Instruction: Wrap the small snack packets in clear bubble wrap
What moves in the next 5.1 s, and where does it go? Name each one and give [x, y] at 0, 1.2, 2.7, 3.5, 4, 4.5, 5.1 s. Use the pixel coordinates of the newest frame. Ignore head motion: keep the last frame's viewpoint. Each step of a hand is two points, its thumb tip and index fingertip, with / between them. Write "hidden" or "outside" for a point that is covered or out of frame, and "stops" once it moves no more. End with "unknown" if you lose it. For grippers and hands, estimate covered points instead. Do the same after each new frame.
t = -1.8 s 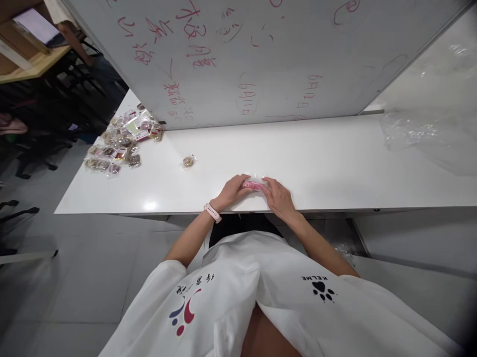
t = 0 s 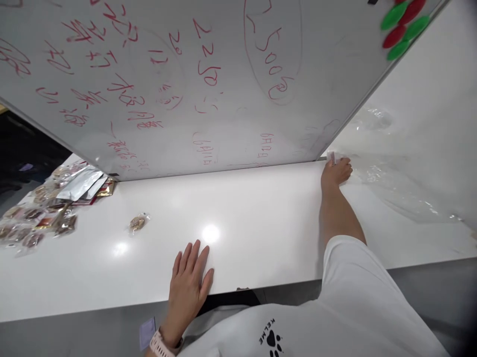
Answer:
pink snack packet in bubble wrap: [334, 159] [326, 164] stops
crinkled clear wrap sheet: [395, 188] [364, 247] [189, 273] [192, 283] [203, 269] [197, 290] [210, 259]
rectangular clear wrap sheet: hidden [370, 217] [272, 216] [252, 257] stops
large clear plastic bag: [402, 190] [375, 226] [301, 225] [317, 233] stops
left hand: [208, 269]/[209, 247] [209, 269]/[208, 249] [144, 269]/[156, 253] [141, 277]/[149, 250] [154, 283]/[167, 259] [164, 236]/[175, 223] [191, 215]/[190, 222]
right hand: [332, 163]/[341, 161] [326, 233]/[324, 230] [307, 198]/[301, 188] [244, 241]/[244, 239] [252, 218]/[251, 209] [237, 271]/[225, 253] [240, 239]/[239, 208]

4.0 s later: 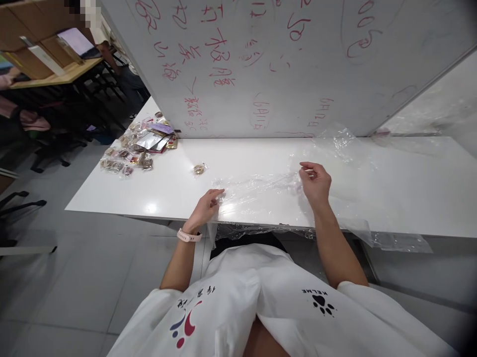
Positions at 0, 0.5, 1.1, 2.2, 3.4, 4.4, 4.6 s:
crinkled clear wrap sheet: [259, 200] [261, 208] [264, 196] [251, 200] [257, 199] [252, 190] [252, 189]
small brown snack packet: [199, 170] [199, 170] [199, 170] [142, 160] [261, 204] [266, 200] [265, 199]
left hand: [219, 206]/[227, 194] [244, 163]/[247, 159] [253, 160]/[250, 166] [154, 167]/[153, 161] [226, 233]/[233, 229] [263, 207]/[268, 195] [263, 204]/[265, 193]
right hand: [303, 170]/[301, 164] [296, 197]/[287, 184] [293, 182]/[294, 159] [258, 196]/[255, 186] [290, 230]/[281, 223] [307, 177]/[301, 179] [275, 204]/[269, 190]

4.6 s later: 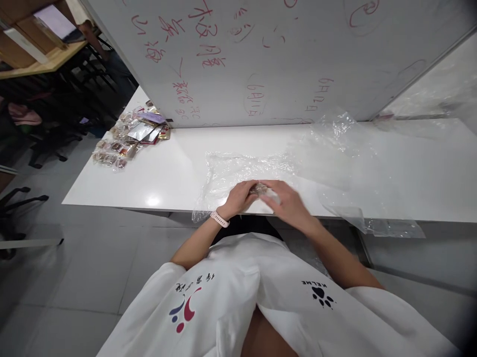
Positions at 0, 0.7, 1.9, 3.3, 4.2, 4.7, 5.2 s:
crinkled clear wrap sheet: [246, 179] [240, 185] [242, 183] [260, 187] [252, 174] [280, 158] [337, 133]
small brown snack packet: [259, 188] [254, 193] [251, 186] [259, 189] [252, 174] [278, 154] [336, 132]
left hand: [257, 194]/[259, 183] [206, 177]/[211, 174] [249, 199]/[251, 201] [258, 196]/[256, 175] [249, 164]/[248, 168] [239, 160]/[242, 161] [241, 162]/[242, 162]
right hand: [268, 193]/[262, 180] [267, 185]/[268, 187] [264, 188]/[254, 185] [259, 205]/[255, 188] [254, 181]/[250, 167] [287, 155]/[280, 152] unknown

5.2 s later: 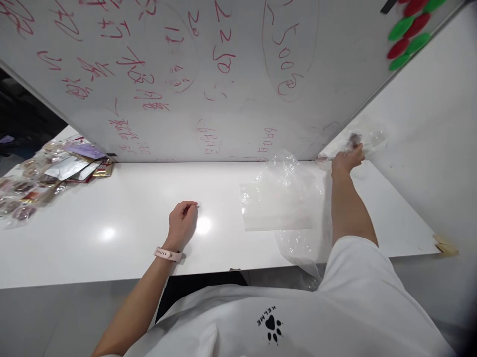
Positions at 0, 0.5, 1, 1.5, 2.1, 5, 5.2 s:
crinkled clear wrap sheet: [284, 179] [326, 156] [326, 156] [326, 156] [326, 156] hidden hidden
small brown snack packet: [284, 177] [326, 156] [326, 156] [326, 156] [326, 156] hidden hidden
rectangular clear wrap sheet: [276, 206] [276, 206] [222, 225] [203, 249] [167, 249] [188, 217] [189, 219]
silver foil snack pouches: [71, 169] [71, 169] [71, 169] [71, 169] [71, 169] [69, 169] [101, 189]
left hand: [194, 206]/[197, 205] [194, 206]/[197, 205] [217, 255]/[215, 221] [158, 261]/[170, 264] [134, 329]/[167, 278] [83, 172]/[82, 175] [82, 195]/[73, 198]

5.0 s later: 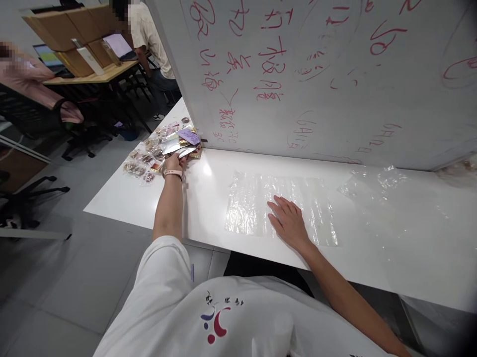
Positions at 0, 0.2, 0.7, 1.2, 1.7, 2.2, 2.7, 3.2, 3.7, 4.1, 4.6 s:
rectangular clear wrap sheet: [279, 206] [281, 208] [282, 207] [284, 210] [287, 219] [308, 236] [308, 236] [308, 236] [312, 247] [309, 245] [313, 250]
silver foil snack pouches: [175, 147] [195, 166] [190, 150] [188, 160] [235, 191] [299, 232] [301, 225] [298, 226] [296, 246] [291, 240] [298, 245]
left hand: [186, 150]/[184, 152] [186, 169]/[181, 170] [180, 149]/[175, 149] [174, 156]/[173, 157] unknown
right hand: [272, 215]/[268, 205] [272, 215]/[267, 204] [271, 215]/[268, 204] [272, 215]/[267, 204] [272, 218]/[267, 205] [324, 222]/[316, 208] [307, 213]/[304, 200] [304, 221]/[297, 210] [294, 252]/[292, 229] [293, 249]/[289, 227] [302, 277]/[294, 241]

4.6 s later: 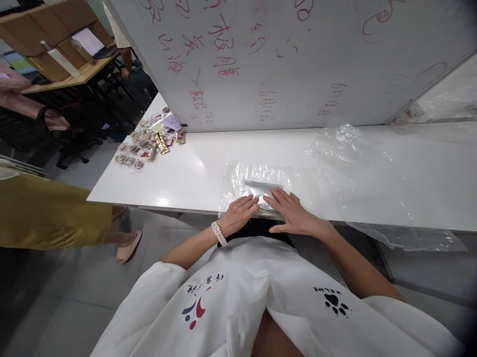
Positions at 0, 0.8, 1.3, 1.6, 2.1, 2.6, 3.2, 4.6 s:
rectangular clear wrap sheet: [268, 191] [265, 193] [264, 193] [264, 191] [254, 182] [251, 181] [253, 180] [272, 176]
silver foil snack pouches: [262, 193] [260, 197] [261, 198] [260, 197] [257, 180] stops
left hand: [252, 206]/[259, 207] [255, 222]/[267, 216] [254, 213]/[268, 205] [253, 209]/[266, 202] [255, 173]/[247, 180] [269, 189]/[265, 169] [268, 187]/[265, 168] [262, 181]/[254, 168]
right hand: [271, 221]/[264, 195] [274, 213]/[262, 203] [282, 201]/[272, 199] [275, 213]/[264, 200] [263, 174]/[267, 176] [267, 171]/[268, 165] [282, 167]/[278, 162] [261, 186]/[254, 176]

